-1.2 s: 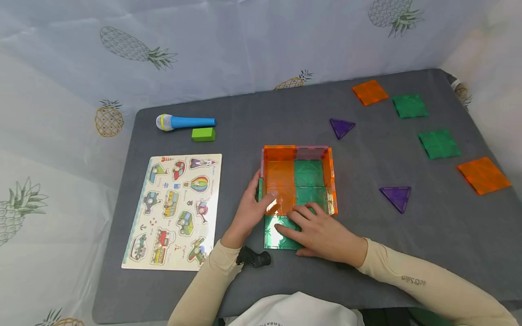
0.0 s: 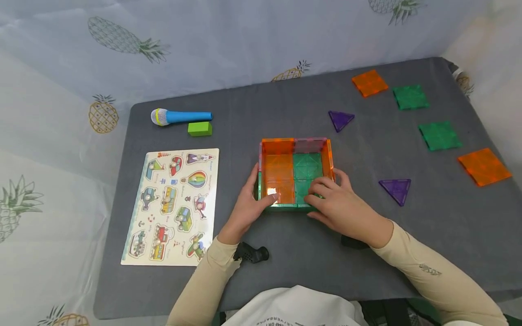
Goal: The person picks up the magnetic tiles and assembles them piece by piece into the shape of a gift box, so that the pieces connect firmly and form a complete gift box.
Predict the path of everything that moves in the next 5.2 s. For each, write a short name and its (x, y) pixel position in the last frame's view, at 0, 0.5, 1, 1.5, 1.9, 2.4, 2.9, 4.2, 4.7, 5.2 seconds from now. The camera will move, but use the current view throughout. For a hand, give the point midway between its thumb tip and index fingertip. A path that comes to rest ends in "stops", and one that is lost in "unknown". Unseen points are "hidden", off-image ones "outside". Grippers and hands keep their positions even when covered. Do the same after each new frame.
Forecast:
orange square magnetic tile: (484, 168) (484, 168) (484, 168) (484, 168) (484, 168) (477, 163) (472, 133) (278, 156) stops
green square magnetic tile: (440, 136) (440, 136) (440, 136) (440, 136) (440, 136) (440, 136) (440, 136) (439, 134) (443, 117) (312, 156)
purple triangular magnetic tile: (340, 120) (340, 120) (336, 120) (371, 122) (379, 122) stops
right hand: (308, 211) (328, 154) (337, 122) (371, 120) (394, 131) (481, 155) (469, 127) (445, 119) (437, 111) (311, 161)

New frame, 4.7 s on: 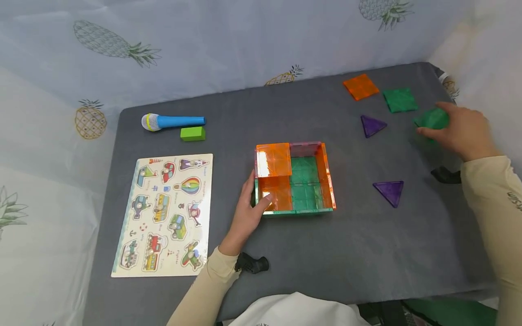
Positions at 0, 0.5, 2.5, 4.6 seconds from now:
green square magnetic tile: (432, 120) (307, 160) stops
green square magnetic tile: (400, 100) (400, 100) (396, 99) (311, 191)
right hand: (426, 114) (306, 165) (401, 93) (363, 121)

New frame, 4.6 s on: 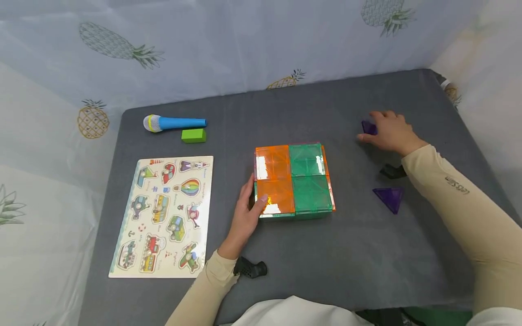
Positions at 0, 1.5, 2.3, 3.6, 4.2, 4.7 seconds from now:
purple triangular magnetic tile: (369, 129) (306, 171) stops
purple triangular magnetic tile: (391, 197) hidden hidden hidden (264, 176) (264, 173)
right hand: (364, 125) (313, 177) (318, 173) unknown

